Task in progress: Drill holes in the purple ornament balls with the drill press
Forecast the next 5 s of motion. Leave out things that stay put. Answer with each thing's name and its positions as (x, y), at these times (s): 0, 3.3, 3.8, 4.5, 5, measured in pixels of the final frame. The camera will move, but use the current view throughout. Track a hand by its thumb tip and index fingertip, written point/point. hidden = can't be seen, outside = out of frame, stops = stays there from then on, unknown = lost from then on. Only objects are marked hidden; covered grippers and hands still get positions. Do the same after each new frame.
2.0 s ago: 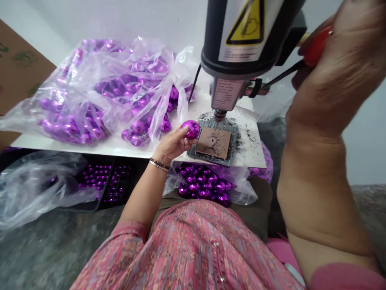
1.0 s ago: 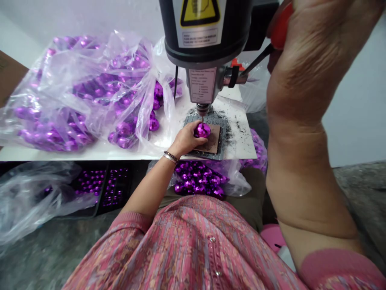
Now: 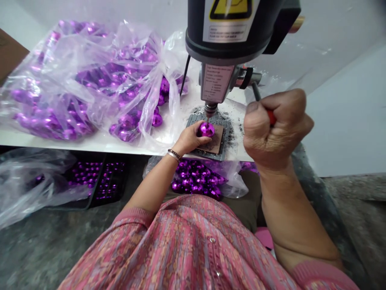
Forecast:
drill press lever with red knob: (269, 117) (303, 50) (294, 56) (291, 58) (288, 98)
purple ornament ball: hidden (177, 125) (197, 128) (206, 130) (207, 130)
left hand: (209, 140)/(209, 126) (172, 119)/(180, 121) (203, 131)/(201, 124) (209, 139)/(208, 124) (210, 139)/(209, 126)
right hand: (254, 105)/(252, 110) outside/(296, 61) outside/(317, 37) outside/(301, 35) (269, 84)/(266, 98)

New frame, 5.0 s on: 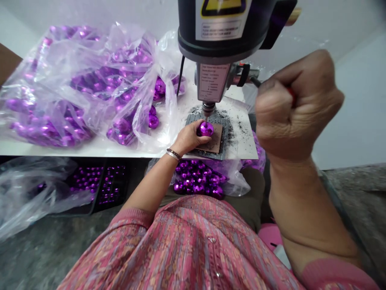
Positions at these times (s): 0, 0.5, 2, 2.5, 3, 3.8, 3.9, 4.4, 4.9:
drill press lever with red knob: (288, 95) (269, 116) hidden hidden hidden (299, 36) (295, 41) (285, 57) (276, 108)
purple ornament ball: (206, 130) (205, 130) (196, 152) hidden hidden hidden hidden hidden hidden
purple ornament ball: hidden hidden hidden hidden (162, 126) (199, 128) (200, 129) (205, 131) (206, 130)
left hand: (209, 139)/(208, 125) (209, 138)/(208, 126) (197, 164)/(199, 141) (151, 121)/(154, 115) (163, 132)/(161, 120) (203, 133)/(200, 121) (203, 134)/(201, 120) (208, 139)/(206, 121) (209, 138)/(208, 124)
right hand: (267, 82)/(265, 96) (253, 112)/(249, 111) unknown

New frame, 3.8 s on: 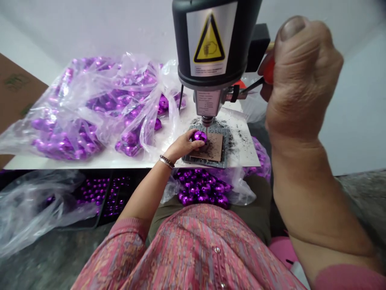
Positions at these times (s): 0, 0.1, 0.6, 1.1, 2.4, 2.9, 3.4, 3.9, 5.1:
drill press lever with red knob: (270, 70) (269, 72) (264, 82) (264, 121) (248, 137) (279, 63) (282, 66) (285, 67) hidden
purple ornament ball: (200, 139) (202, 139) (206, 140) (207, 139) (208, 140) (201, 155) hidden hidden hidden
purple ornament ball: (157, 124) (157, 124) (157, 124) (157, 124) (157, 124) (157, 124) (160, 124) (163, 125) (203, 138)
left hand: (204, 142)/(201, 131) (205, 144)/(202, 131) (209, 148)/(207, 131) (210, 148)/(209, 134) (211, 148)/(208, 134) (202, 167)/(203, 147) (161, 128)/(165, 122) (166, 129)/(165, 121) (207, 146)/(204, 131)
right hand: outside/(276, 64) (290, 3)/(278, 63) (271, 42)/(278, 74) (249, 114)/(246, 121) (236, 136)/(243, 126) (296, 8)/(265, 51) (293, 23)/(273, 72) (299, 29)/(269, 73) unknown

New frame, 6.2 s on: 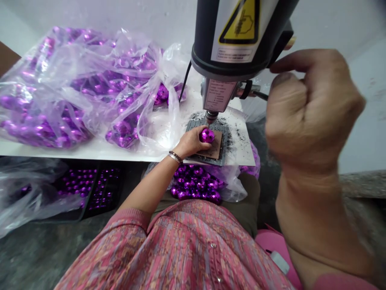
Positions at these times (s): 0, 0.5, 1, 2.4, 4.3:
drill press lever with red knob: (286, 105) (273, 128) (260, 133) hidden (278, 112)
clear plastic bag of purple balls: (134, 99) (134, 99) (134, 99) (131, 100) (139, 91)
left hand: (208, 145)/(208, 128) (209, 146)/(208, 128) (209, 145)/(208, 129) (92, 135)/(83, 133) (173, 153)/(172, 151)
right hand: (284, 74)/(272, 68) (263, 118)/(257, 97) (257, 131)/(249, 105) unknown

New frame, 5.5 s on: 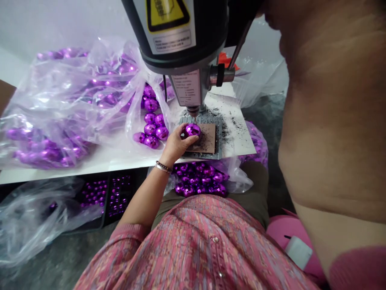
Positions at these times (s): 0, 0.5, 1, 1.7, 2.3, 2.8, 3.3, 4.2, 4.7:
drill press lever with red knob: hidden hidden (268, 90) (251, 119) (266, 51) (268, 56) (269, 61) (249, 68) (251, 78)
purple ornament ball: (162, 133) (162, 133) (162, 133) (162, 133) (162, 133) (162, 133) (167, 133) (193, 131) (199, 132)
left hand: (198, 137)/(191, 126) (203, 141)/(200, 127) (204, 141)/(200, 127) (205, 141)/(201, 126) (203, 143)/(199, 127) (155, 132)/(157, 128) (167, 139)/(162, 127) (198, 136)/(192, 126) (202, 141)/(200, 124)

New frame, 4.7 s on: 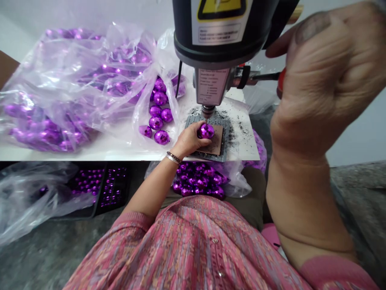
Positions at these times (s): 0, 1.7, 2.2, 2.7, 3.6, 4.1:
drill press lever with red knob: (285, 81) hidden hidden (299, 65) (289, 76) (268, 105)
purple ornament ball: (206, 131) (198, 148) hidden hidden hidden hidden
purple ornament ball: (162, 138) (162, 138) (162, 136) (185, 130) (206, 131) (206, 131)
left hand: (208, 141)/(207, 123) (202, 161)/(203, 138) (160, 132)/(160, 134) (190, 131)/(188, 123) (207, 141)/(206, 122) (207, 141)/(207, 123)

